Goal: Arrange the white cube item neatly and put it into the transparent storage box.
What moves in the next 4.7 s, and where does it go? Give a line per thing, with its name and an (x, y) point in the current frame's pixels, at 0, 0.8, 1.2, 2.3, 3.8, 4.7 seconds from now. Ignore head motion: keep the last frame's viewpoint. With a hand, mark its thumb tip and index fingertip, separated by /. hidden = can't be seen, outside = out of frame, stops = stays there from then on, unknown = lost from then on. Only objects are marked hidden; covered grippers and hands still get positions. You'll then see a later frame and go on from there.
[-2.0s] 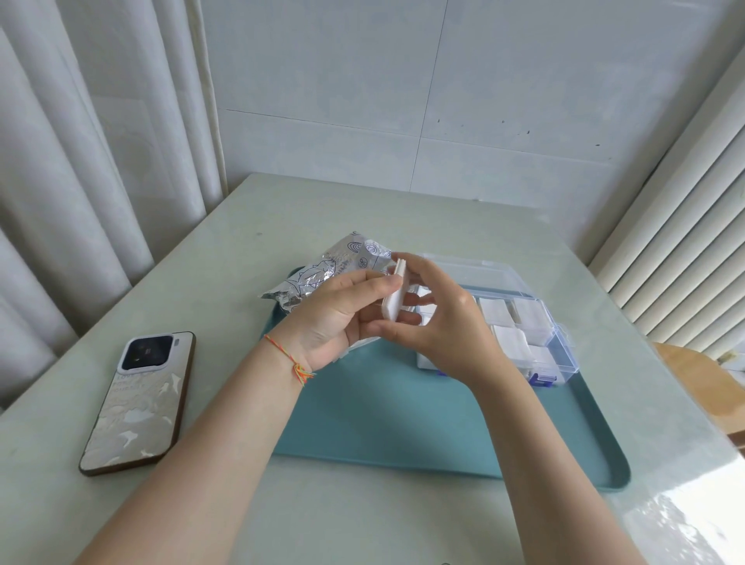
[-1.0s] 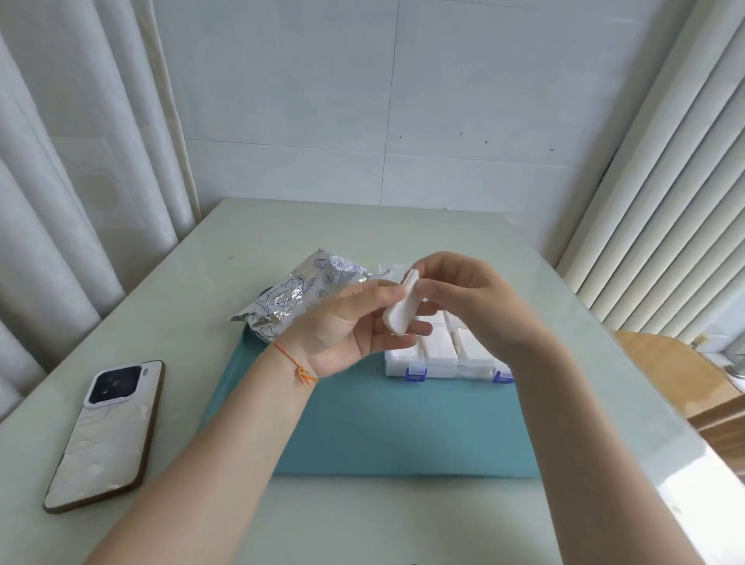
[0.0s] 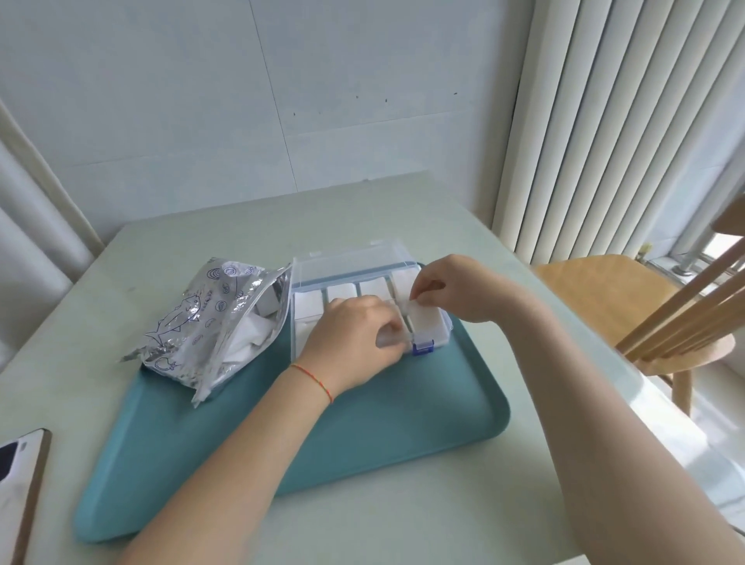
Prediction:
silver foil zip bag: (215, 323) (215, 323) (238, 303) (207, 317) (166, 309) (125, 339)
white square pad stack: hidden hidden hidden hidden (245, 307) (229, 286)
left hand: (405, 341)/(400, 327) (405, 344)/(406, 313) (242, 316)/(223, 308) (150, 302)/(156, 311) (245, 304)/(248, 307) (211, 273)/(215, 272)
right hand: (422, 296)/(412, 300) (413, 292)/(420, 300) (298, 290)/(299, 300) (238, 312)/(233, 315) (261, 304)/(249, 302) (238, 280)/(243, 263)

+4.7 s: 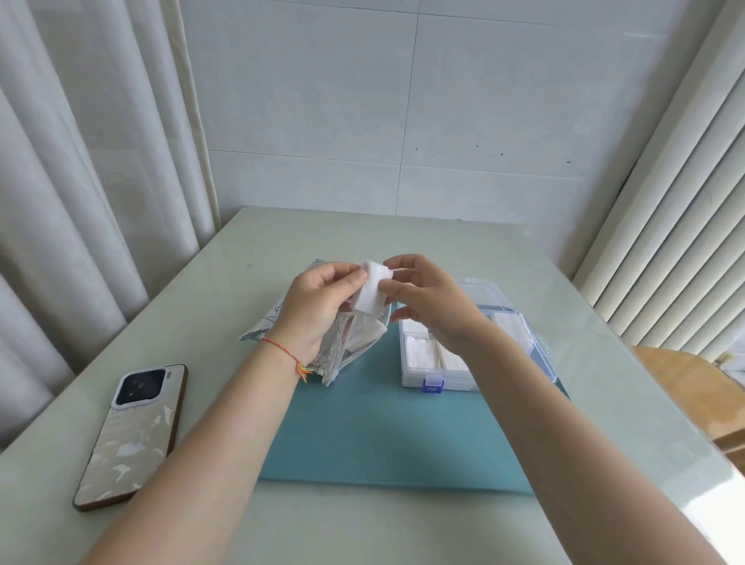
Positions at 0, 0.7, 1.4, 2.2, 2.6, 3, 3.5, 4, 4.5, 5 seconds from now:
white square pad stack: (372, 289) (386, 324) (392, 327) (395, 332) (400, 331) (405, 326) (458, 315) (527, 345) (517, 364) (521, 375)
left hand: (364, 274)/(368, 275) (398, 275)/(421, 303) (397, 278)/(415, 302) (417, 275)/(427, 301) (412, 276)/(434, 308) (430, 339)/(442, 322) (443, 310)/(447, 313) (515, 377)/(502, 329) (527, 391)/(510, 358) (519, 380)/(521, 368)
right hand: (381, 286)/(384, 272) (392, 305)/(400, 300) (387, 347)/(387, 296) (385, 360)/(386, 301) (386, 356)/(397, 316) (417, 317)/(408, 307) (462, 303)/(467, 310) (537, 331)/(530, 329) (535, 344)/(517, 345) (542, 349)/(536, 352)

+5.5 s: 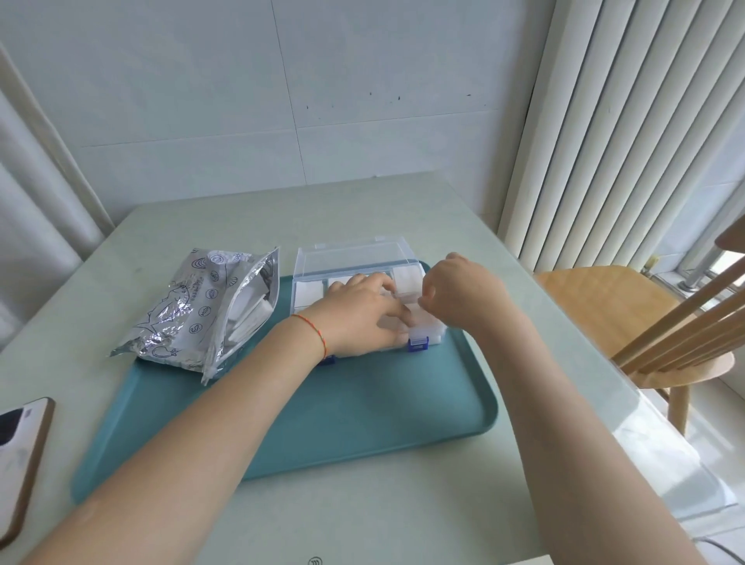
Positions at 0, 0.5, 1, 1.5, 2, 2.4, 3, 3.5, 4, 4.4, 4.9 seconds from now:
silver foil zip bag: (206, 310) (228, 296) (223, 297) (221, 296) (215, 303) (198, 309) stops
white square pad stack: hidden hidden hidden (245, 283) (253, 263) (264, 278) (270, 304) (289, 304) (401, 258) (420, 292) (421, 318)
left hand: (411, 330)/(417, 320) (243, 289)/(228, 278) (213, 294)/(215, 296) (215, 291)/(212, 291) (217, 272)/(227, 270) (260, 247)/(292, 266) (296, 269)/(305, 274) (296, 241)/(335, 267) (364, 249)/(363, 253) (404, 332)/(402, 306) (410, 334)/(413, 307)
right hand: (429, 288)/(427, 292) (271, 295)/(266, 298) (256, 314)/(253, 315) (259, 262)/(252, 267) (276, 255)/(267, 263) (273, 274)/(280, 278) (256, 330)/(256, 237) (287, 287)/(285, 270) (405, 251)/(400, 249) (418, 279)/(416, 272) (420, 291)/(415, 292)

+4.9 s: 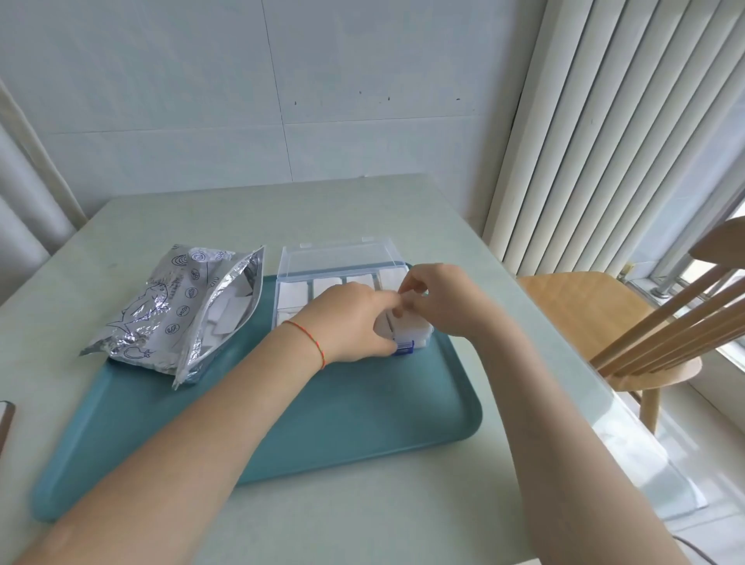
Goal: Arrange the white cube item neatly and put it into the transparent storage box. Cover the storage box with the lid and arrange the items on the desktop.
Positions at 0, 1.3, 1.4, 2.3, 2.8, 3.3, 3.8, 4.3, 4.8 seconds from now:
clear storage box with hinged lid: (352, 315) (352, 315) (352, 315) (349, 311) (336, 310) stops
left hand: (397, 338)/(400, 310) (406, 339)/(410, 313) (404, 344)/(412, 314) (289, 220)/(287, 242) (230, 210)/(265, 214) (290, 318)/(294, 328) (305, 344)/(310, 310) stops
right hand: (408, 294)/(402, 295) (420, 322)/(419, 305) (418, 322)/(419, 307) (395, 244)/(401, 255) (439, 211)/(407, 238) (372, 330)/(379, 324) (370, 357)/(362, 311) (361, 362)/(364, 319) (378, 339)/(372, 315)

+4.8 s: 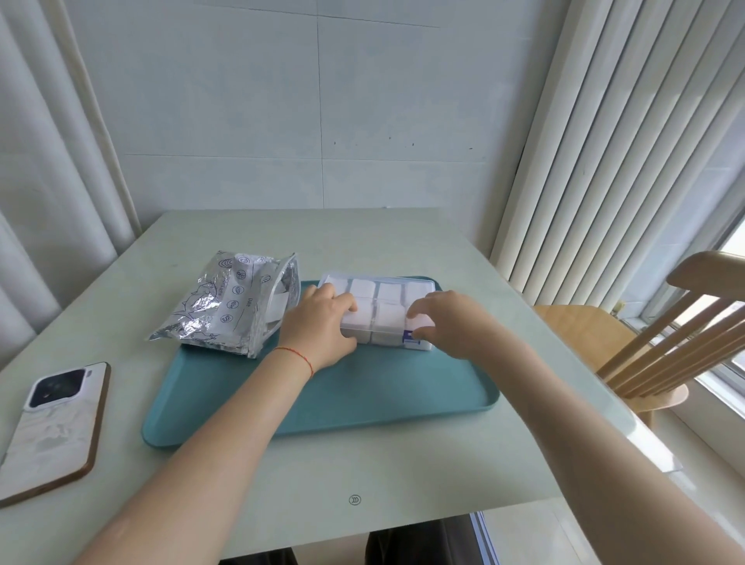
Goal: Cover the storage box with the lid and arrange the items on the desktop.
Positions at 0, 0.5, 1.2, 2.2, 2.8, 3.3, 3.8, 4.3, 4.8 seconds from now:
silver foil zip bag: (231, 303) (231, 303) (231, 303) (222, 296) (285, 271) (286, 267) (285, 271) (279, 270) (276, 254)
left hand: (352, 333)/(355, 305) (330, 312)/(354, 305) (337, 317)/(342, 305) (303, 295)/(276, 278) (225, 238)/(232, 243) (223, 255)/(220, 260) (252, 238)/(253, 248) (236, 238)/(236, 245) (189, 213)/(192, 225)
right hand: (414, 329)/(407, 312) (371, 343)/(378, 308) (338, 350)/(343, 309) (343, 288)/(342, 293) (343, 248)/(332, 237) (358, 241)/(349, 243) (254, 230)/(248, 231) (251, 227)/(249, 228) (339, 214)/(333, 217)

